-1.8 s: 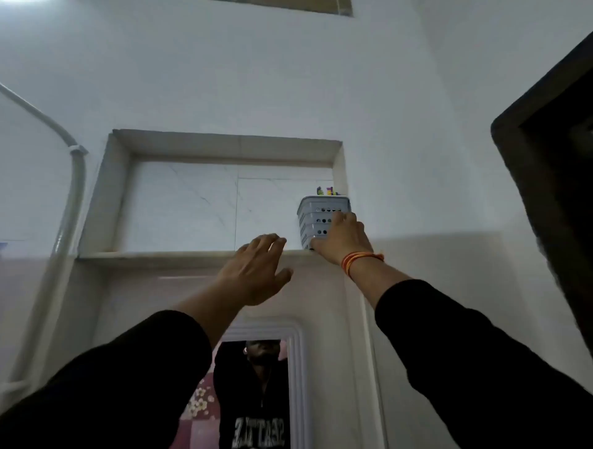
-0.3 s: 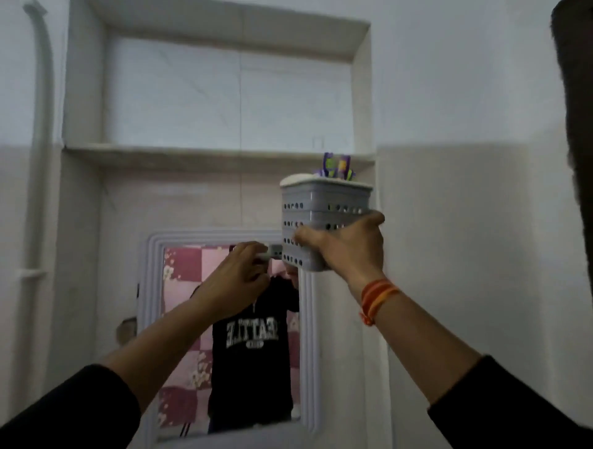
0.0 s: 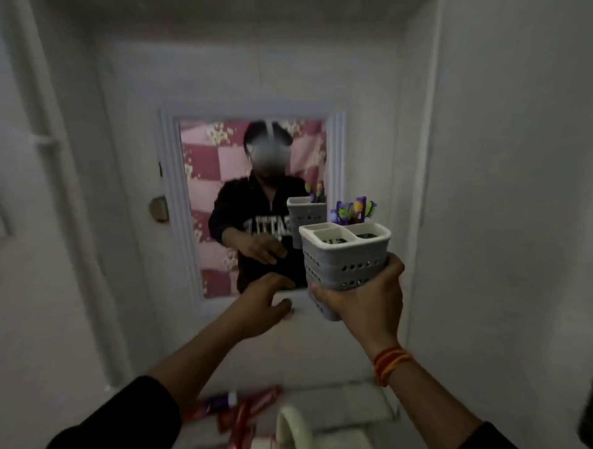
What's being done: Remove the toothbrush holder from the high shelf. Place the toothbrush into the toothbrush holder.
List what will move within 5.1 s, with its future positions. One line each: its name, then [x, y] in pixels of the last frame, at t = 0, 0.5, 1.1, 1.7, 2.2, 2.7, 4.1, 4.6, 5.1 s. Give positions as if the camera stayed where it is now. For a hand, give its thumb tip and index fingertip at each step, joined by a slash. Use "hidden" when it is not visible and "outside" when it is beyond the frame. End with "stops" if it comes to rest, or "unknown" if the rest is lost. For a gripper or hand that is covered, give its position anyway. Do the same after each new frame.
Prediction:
gray toothbrush holder: [345, 264] [347, 417] [348, 444] [346, 440] [348, 437] [351, 438] outside [351, 445] [349, 443]
small red toothpaste tube: hidden [276, 441] [280, 422] [284, 403] [340, 377] [366, 432] hidden hidden hidden
wide red toothpaste tube: [252, 407] [252, 407] [252, 407] [252, 407] hidden hidden hidden [369, 436] [368, 437]
left hand: [289, 301]/[292, 285] [277, 420]/[279, 409] [275, 443]/[277, 434] [276, 404]/[281, 400] [341, 348]/[344, 349] [319, 380]/[318, 378] unknown
right hand: [310, 288]/[374, 256] outside/[370, 413] outside/[362, 441] outside/[358, 433] outside/[360, 438] outside/[362, 432] outside/[362, 446] outside/[359, 437] outside/[356, 438]

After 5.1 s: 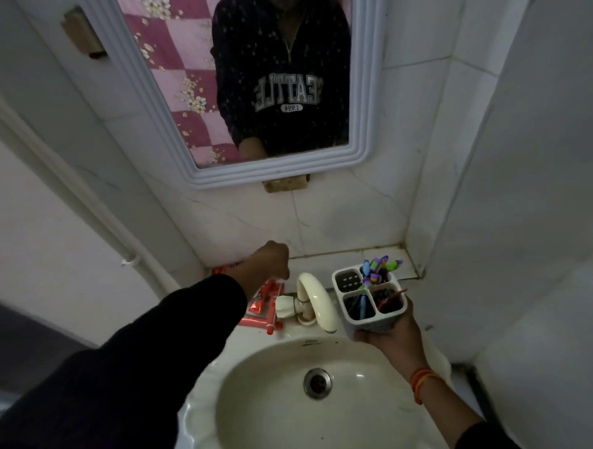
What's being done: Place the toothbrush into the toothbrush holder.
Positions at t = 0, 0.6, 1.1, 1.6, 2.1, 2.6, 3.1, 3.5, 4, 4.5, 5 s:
small red toothpaste tube: [261, 297] [282, 278] [319, 250] [385, 265] [360, 310] [354, 313] [354, 316] [354, 316] hidden hidden hidden
small red toothpaste tube: [273, 309] [273, 309] [273, 309] [273, 309] [273, 309] [273, 309] [271, 281] [321, 249] [357, 293] [349, 307] [353, 308]
small red toothpaste tube: [255, 323] [255, 323] [255, 323] [255, 323] [255, 323] [255, 323] [255, 323] [255, 323] [255, 323] [255, 323] [264, 306]
left hand: [289, 272]/[282, 264] [272, 281]/[272, 276] [334, 246]/[327, 239] [369, 276]/[370, 260] [371, 293]/[358, 284] [285, 286]/[269, 286] [279, 265]/[276, 263] [321, 238]/[321, 226] [356, 284]/[360, 271] [287, 276]/[288, 275] [259, 313]/[258, 302]
right hand: [349, 338]/[377, 295] [384, 300]/[372, 293] [369, 309]/[377, 293] [350, 339]/[378, 295] [353, 337]/[379, 297] [372, 310]/[372, 296] [390, 298]/[369, 293] [350, 333]/[378, 304] [352, 336]/[378, 301] [352, 336]/[380, 302] [349, 329]/[381, 300]

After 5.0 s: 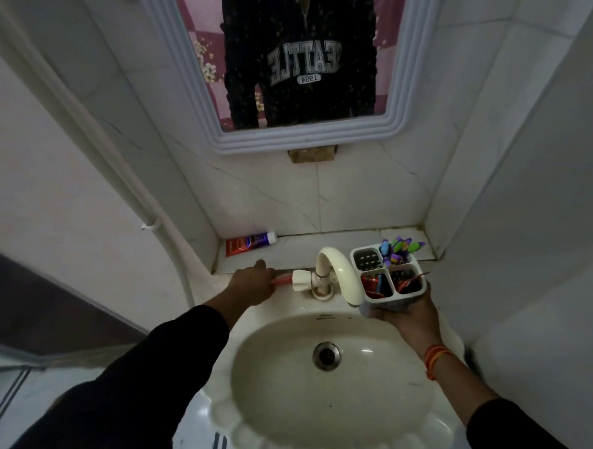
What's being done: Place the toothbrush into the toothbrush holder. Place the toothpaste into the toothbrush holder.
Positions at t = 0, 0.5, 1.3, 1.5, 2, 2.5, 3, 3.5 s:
gray toothbrush holder: [388, 278] [389, 277] [388, 277] [387, 278] [388, 277] [387, 278] [385, 279] [401, 245]
wide red toothpaste tube: [410, 282] [410, 281] [410, 281] [410, 283] [410, 284] [407, 281] [406, 281] [421, 242]
small red toothpaste tube: [372, 285] [372, 286] [373, 284] [371, 283] [371, 283] [371, 283] [373, 284] [390, 244]
small red toothpaste tube: [281, 280] [314, 220] [362, 256] [371, 264] [370, 263] [373, 264] hidden hidden
red and purple toothpaste tube: [249, 243] [249, 243] [249, 243] [249, 238] [271, 245] [362, 219] [382, 247] [407, 203]
left hand: [275, 285]/[273, 275] [303, 211]/[307, 202] [291, 237]/[289, 229] [263, 256]/[268, 237] [277, 259]/[272, 241] [346, 227]/[348, 208] [376, 215]/[362, 231] [377, 195]/[373, 215]
right hand: [368, 305]/[400, 279] [393, 276]/[389, 275] [391, 276]/[392, 278] [387, 284]/[395, 282] [382, 281]/[394, 280] [407, 276]/[388, 275] [410, 274]/[382, 276] [388, 270]/[412, 242]

